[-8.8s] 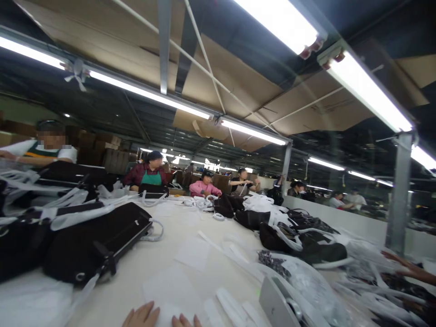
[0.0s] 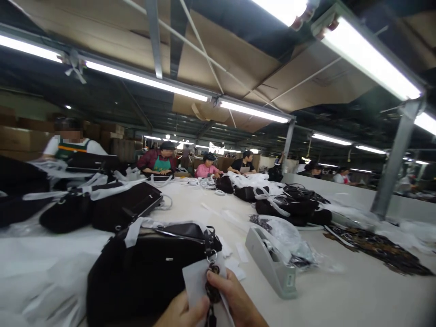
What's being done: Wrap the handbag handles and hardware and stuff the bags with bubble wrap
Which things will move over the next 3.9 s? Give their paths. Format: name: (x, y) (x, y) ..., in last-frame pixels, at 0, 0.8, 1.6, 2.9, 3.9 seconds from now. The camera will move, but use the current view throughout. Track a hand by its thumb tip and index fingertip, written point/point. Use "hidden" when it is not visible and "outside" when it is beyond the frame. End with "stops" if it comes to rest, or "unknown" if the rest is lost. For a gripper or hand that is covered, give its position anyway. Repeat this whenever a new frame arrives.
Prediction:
leopard-print charm with braided strap: (213, 289) (212, 267) (210, 271) (202, 271) (207, 279)
white wrapping sheet: (198, 286) (203, 285) (199, 291) (191, 291) (203, 261)
right hand: (208, 270)/(202, 271) (214, 241)/(216, 255) (205, 248)/(203, 256) (207, 249)/(195, 258) (208, 248)/(207, 263)

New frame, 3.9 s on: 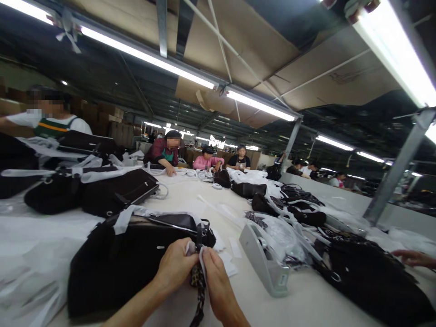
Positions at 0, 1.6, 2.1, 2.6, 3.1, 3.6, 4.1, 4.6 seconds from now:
leopard-print charm with braided strap: (198, 278) hidden (200, 277) (199, 261) (193, 275) (191, 271) stops
white wrapping sheet: (196, 259) (195, 253) (186, 282) hidden hidden hidden hidden hidden
left hand: (198, 255)/(189, 260) (212, 245)/(212, 247) (189, 233)/(201, 253) (206, 255)/(202, 252) (202, 268)/(205, 254) (197, 252)/(199, 256) stops
right hand: (202, 246)/(200, 261) (193, 250)/(199, 262) (205, 253)/(196, 264) (248, 269)/(245, 272) (315, 278)/(304, 263) (219, 262)/(218, 277) (221, 261)/(216, 269) (217, 260)/(215, 272)

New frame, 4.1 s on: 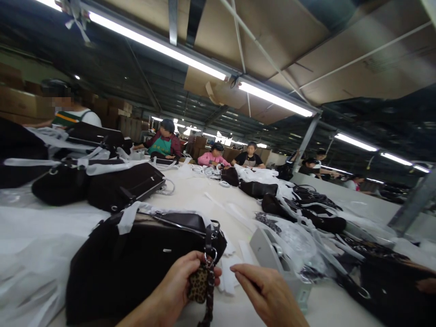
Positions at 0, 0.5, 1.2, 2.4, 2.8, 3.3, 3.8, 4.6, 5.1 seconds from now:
right hand: (236, 273)/(229, 281) (230, 271)/(227, 283) (233, 272)/(232, 285) (222, 274)/(223, 290) (217, 274)/(223, 293) (216, 268)/(213, 279) (216, 267)/(214, 281) unknown

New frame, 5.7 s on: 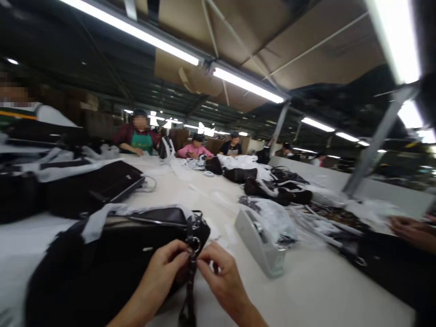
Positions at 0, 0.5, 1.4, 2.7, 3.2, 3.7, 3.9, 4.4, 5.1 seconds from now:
leopard-print charm with braided strap: (190, 272) (183, 277) (184, 281) (182, 288) (178, 288) (176, 288) (175, 288) (175, 291) (178, 290)
left hand: (192, 254)/(188, 259) (183, 258)/(185, 261) (181, 264)/(186, 261) (178, 268)/(189, 267) (175, 269)/(186, 271) (172, 272)/(183, 274) (172, 273)/(182, 275) (174, 274)/(183, 274) (177, 270)/(184, 274)
right hand: (195, 262)/(193, 272) (192, 263)/(194, 272) (191, 267)/(195, 280) (190, 271)/(193, 281) (186, 280)/(187, 284) (184, 280)/(189, 290) (185, 279)/(192, 290) (188, 276)/(195, 290) (186, 268)/(193, 280)

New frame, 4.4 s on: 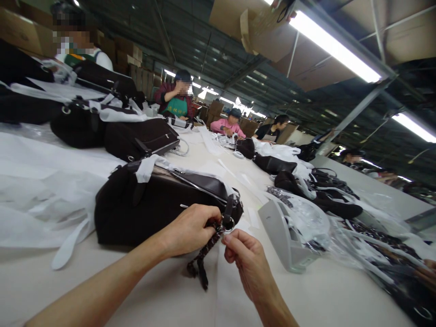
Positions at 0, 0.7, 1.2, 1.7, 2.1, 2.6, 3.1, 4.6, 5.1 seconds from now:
leopard-print charm with braided strap: (211, 243) (215, 245) (217, 241) (227, 240) (236, 234) (230, 236) (229, 232) stops
left hand: (211, 230)/(220, 234) (215, 228)/(222, 234) (216, 218)/(213, 229) (219, 223)/(217, 231) (222, 220)/(217, 227) (224, 212)/(219, 215) (220, 208)/(208, 211) (208, 193)/(200, 196) (211, 192)/(200, 196)
right hand: (224, 237)/(228, 250) (225, 230)/(227, 242) (229, 243)/(231, 236) (273, 235)/(263, 234) (276, 219)/(262, 218) (233, 218)/(233, 221) (232, 212)/(234, 208) (254, 203)/(247, 203) (256, 203)/(248, 203)

